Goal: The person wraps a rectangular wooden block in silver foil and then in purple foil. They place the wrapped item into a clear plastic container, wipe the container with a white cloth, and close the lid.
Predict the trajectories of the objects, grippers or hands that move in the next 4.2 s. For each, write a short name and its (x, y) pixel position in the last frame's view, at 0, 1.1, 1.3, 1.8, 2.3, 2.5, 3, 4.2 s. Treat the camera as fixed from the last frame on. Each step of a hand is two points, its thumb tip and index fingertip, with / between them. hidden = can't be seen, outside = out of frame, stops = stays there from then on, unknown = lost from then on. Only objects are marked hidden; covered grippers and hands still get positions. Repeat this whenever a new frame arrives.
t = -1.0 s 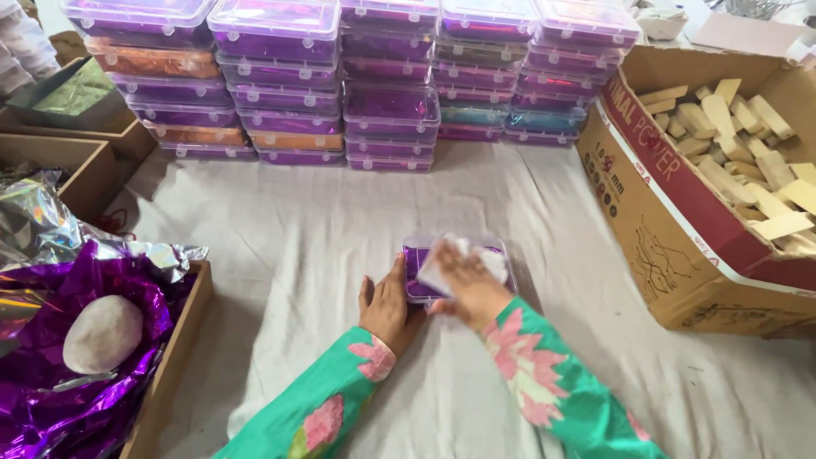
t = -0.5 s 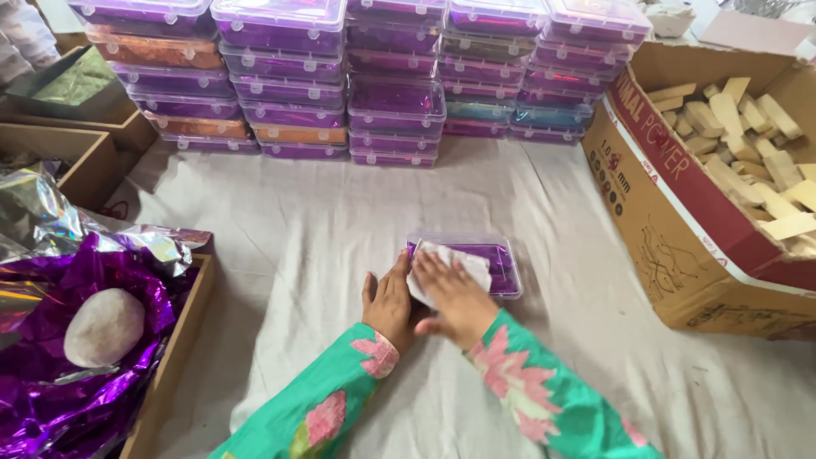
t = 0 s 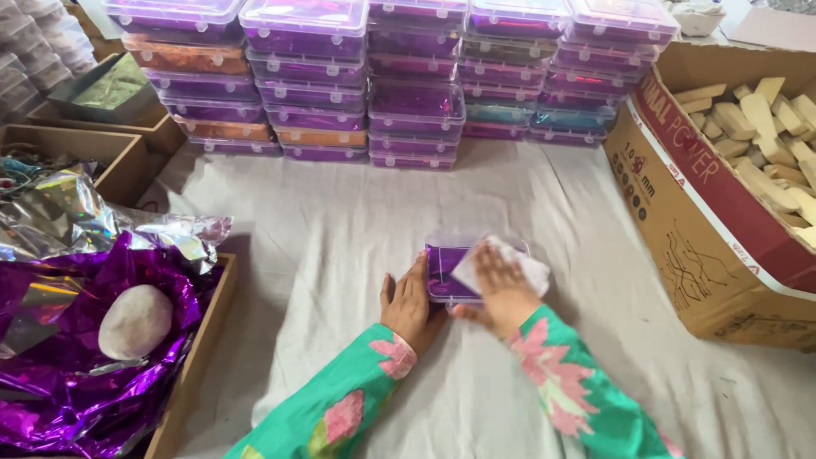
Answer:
white cloth: (501, 268) (505, 253) (478, 265) (464, 268) (459, 271) (465, 259) (469, 264) (461, 268)
right hand: (456, 313)/(480, 249) (469, 291)/(480, 233) (446, 322)/(452, 252) (429, 328)/(431, 263) (425, 321)/(428, 256) (429, 304)/(440, 240) (427, 322)/(438, 250) (427, 340)/(434, 257)

